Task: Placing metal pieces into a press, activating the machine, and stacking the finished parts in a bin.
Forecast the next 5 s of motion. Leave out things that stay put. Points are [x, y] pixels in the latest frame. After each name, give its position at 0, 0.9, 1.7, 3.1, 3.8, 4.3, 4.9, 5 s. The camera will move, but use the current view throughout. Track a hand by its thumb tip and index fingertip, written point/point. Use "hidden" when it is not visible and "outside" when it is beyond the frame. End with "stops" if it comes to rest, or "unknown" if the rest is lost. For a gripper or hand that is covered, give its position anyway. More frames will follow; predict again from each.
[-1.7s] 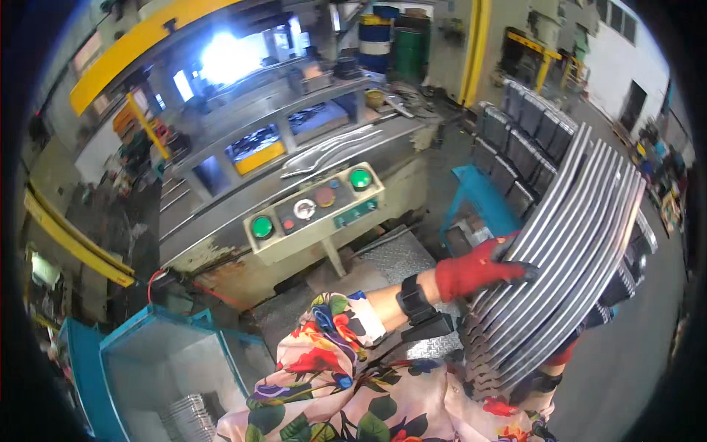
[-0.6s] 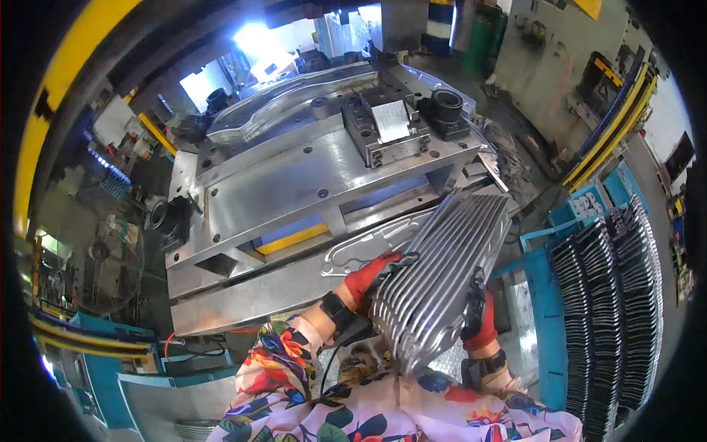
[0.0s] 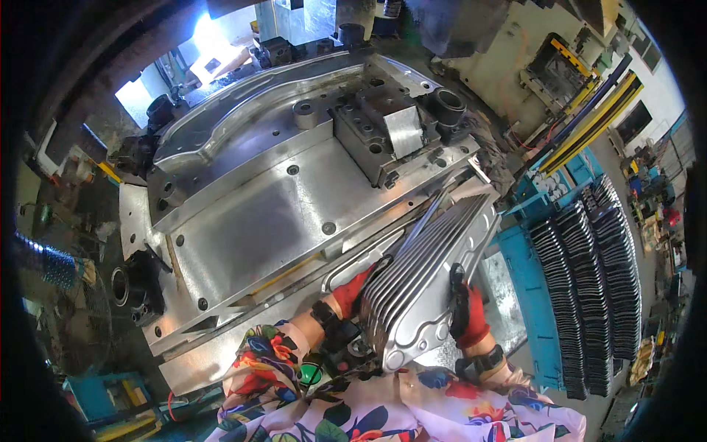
stack of stamped metal plates: [429, 278] [401, 252] [386, 244] [398, 246] [382, 267] [413, 234] [394, 236] [396, 237]
left hand: [373, 265]/[386, 265] [331, 329]/[307, 295] [352, 321]/[317, 281] [323, 339]/[302, 310] [345, 389]/[341, 352] [323, 359]/[311, 331] [330, 342]/[313, 321] [327, 343]/[310, 323]
right hand: [461, 282]/[449, 276] [419, 263]/[412, 244] [423, 252]/[411, 228] [455, 250]/[446, 207] [411, 289]/[370, 290] [467, 244]/[452, 200] [438, 238]/[427, 194] [437, 238]/[427, 194]

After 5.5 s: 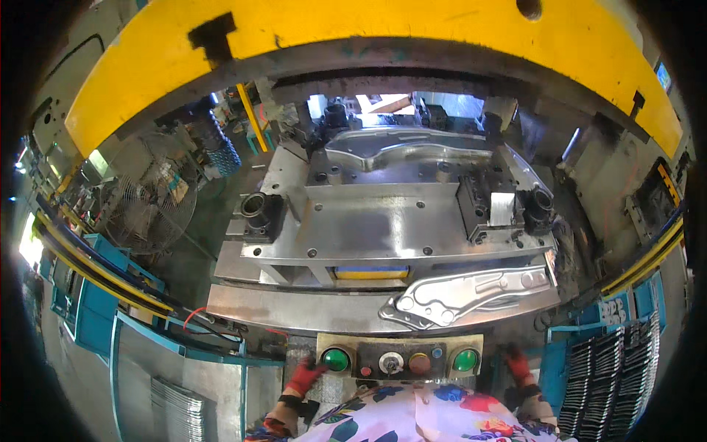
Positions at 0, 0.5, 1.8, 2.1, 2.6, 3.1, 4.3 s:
stack of stamped metal plates: [470, 295] [470, 295] [472, 292] [476, 294] [486, 294] [450, 297] [450, 297]
curved stamped metal plate: hidden hidden hidden hidden [479, 284] [510, 258] [354, 255]
left hand: [326, 368]/[311, 351] [338, 363]/[322, 352] [397, 311]/[395, 282] [415, 309]/[412, 278] [412, 313]/[411, 281] [410, 355]/[415, 315] [335, 188]/[328, 155]
right hand: [501, 358]/[506, 345] [467, 367]/[473, 366] [468, 307]/[457, 319] [468, 309]/[464, 314] [467, 311]/[465, 314] [480, 335]/[492, 313] [371, 284]/[375, 277]

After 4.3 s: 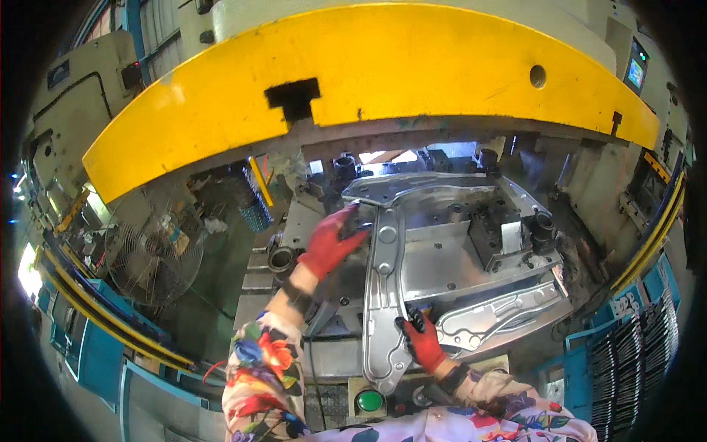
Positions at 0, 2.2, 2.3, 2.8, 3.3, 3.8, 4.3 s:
curved stamped metal plate: [414, 185] [358, 352] [363, 349] [352, 353] stops
curved stamped metal plate: [386, 298] [462, 239] [460, 203] [433, 179] [421, 182] [407, 181] [414, 183]
left hand: [367, 236]/[357, 206] [326, 373]/[331, 347] [330, 371]/[332, 344] [326, 392]/[316, 370] [328, 392]/[319, 371] [317, 391]/[311, 377] [321, 399]/[313, 383]
right hand: [405, 323]/[406, 316] [481, 261]/[478, 241] [466, 223]/[469, 205] [424, 206]/[431, 188] [413, 192]/[417, 191] [402, 176]/[406, 162] [410, 168]/[410, 164]

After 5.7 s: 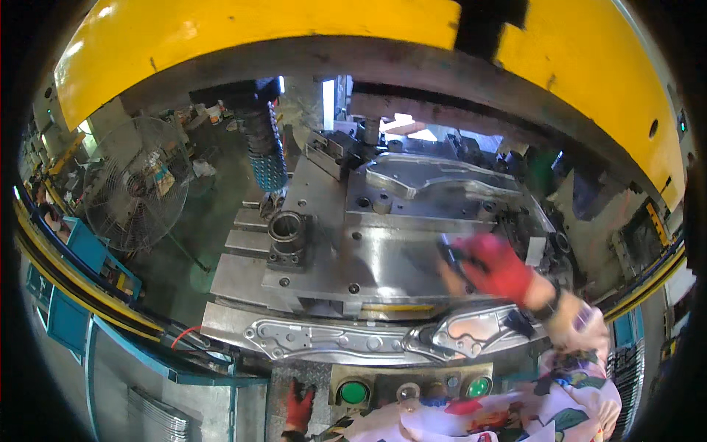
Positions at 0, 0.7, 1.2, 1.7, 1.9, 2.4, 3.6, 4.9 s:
curved stamped metal plate: [436, 173] [436, 173] [436, 173] [436, 173] [436, 173] [436, 173] [436, 173] [375, 286]
curved stamped metal plate: hidden hidden hidden hidden hidden [499, 317] [412, 301] [470, 281]
left hand: [312, 392]/[296, 382] [343, 401]/[326, 385] [350, 397]/[330, 381] [350, 395]/[329, 372] [404, 370]/[400, 341] [450, 340]/[452, 312] [371, 221]/[364, 184] [303, 351]/[300, 285]
right hand: [461, 269]/[456, 244] [468, 399]/[472, 389] [474, 393]/[480, 389] [487, 379]/[490, 370] [497, 340]/[486, 343] [491, 341]/[487, 340] [428, 312]/[428, 308] [488, 284]/[488, 276]

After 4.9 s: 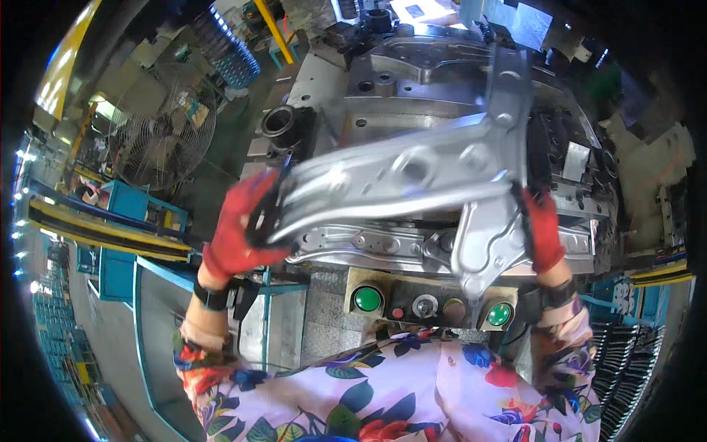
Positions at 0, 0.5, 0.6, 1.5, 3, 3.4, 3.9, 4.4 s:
curved stamped metal plate: [381, 177] [355, 239] [356, 239] stops
curved stamped metal plate: [499, 182] [522, 86] [523, 81] [479, 56] [488, 51] [481, 53] [462, 50] [457, 53]
thin metal rod: [337, 131] [337, 131] [337, 131] [325, 117] [396, 40] [386, 35] [342, 149] [339, 145]
left hand: [292, 248]/[282, 175] [318, 263]/[327, 222] [324, 258]/[334, 219] [338, 146]/[349, 131] [391, 49]/[379, 33] [382, 33]/[365, 24] [339, 162]/[346, 143] [328, 206]/[335, 175]
right hand: [522, 192]/[524, 183] [537, 96]/[533, 90] [543, 91]/[537, 87] [505, 69]/[504, 64] [504, 150]/[496, 124] [485, 88]/[491, 58] [474, 68]/[470, 57] [426, 45]/[430, 31]

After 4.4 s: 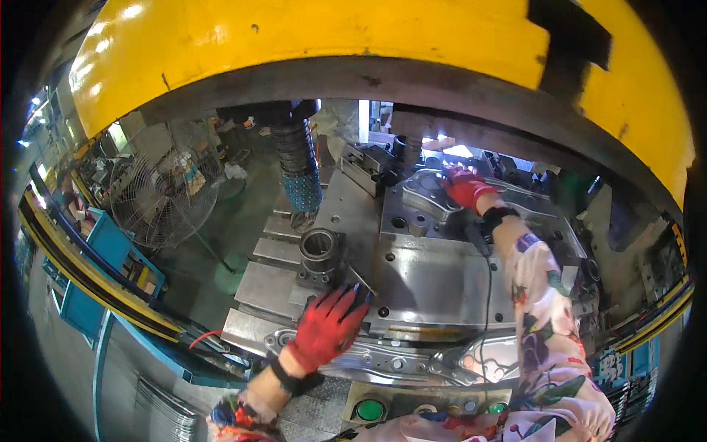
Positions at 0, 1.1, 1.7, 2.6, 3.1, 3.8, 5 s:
curved stamped metal plate: [464, 190] [472, 194] [472, 194] [472, 194] [472, 194] [481, 196] [482, 229]
curved stamped metal plate: hidden hidden hidden [511, 346] [547, 365] [473, 325] [479, 342]
left hand: [347, 332]/[359, 306] [362, 418]/[352, 396] [362, 413]/[348, 395] [347, 402]/[331, 379] [343, 378]/[336, 350] [440, 196]/[422, 166] [460, 272]/[469, 208]
right hand: [438, 182]/[442, 167] [510, 414]/[514, 409] [485, 416]/[491, 409] [516, 357]/[502, 367] [534, 387]/[535, 379] [491, 324]/[485, 322] [490, 350]/[488, 346]

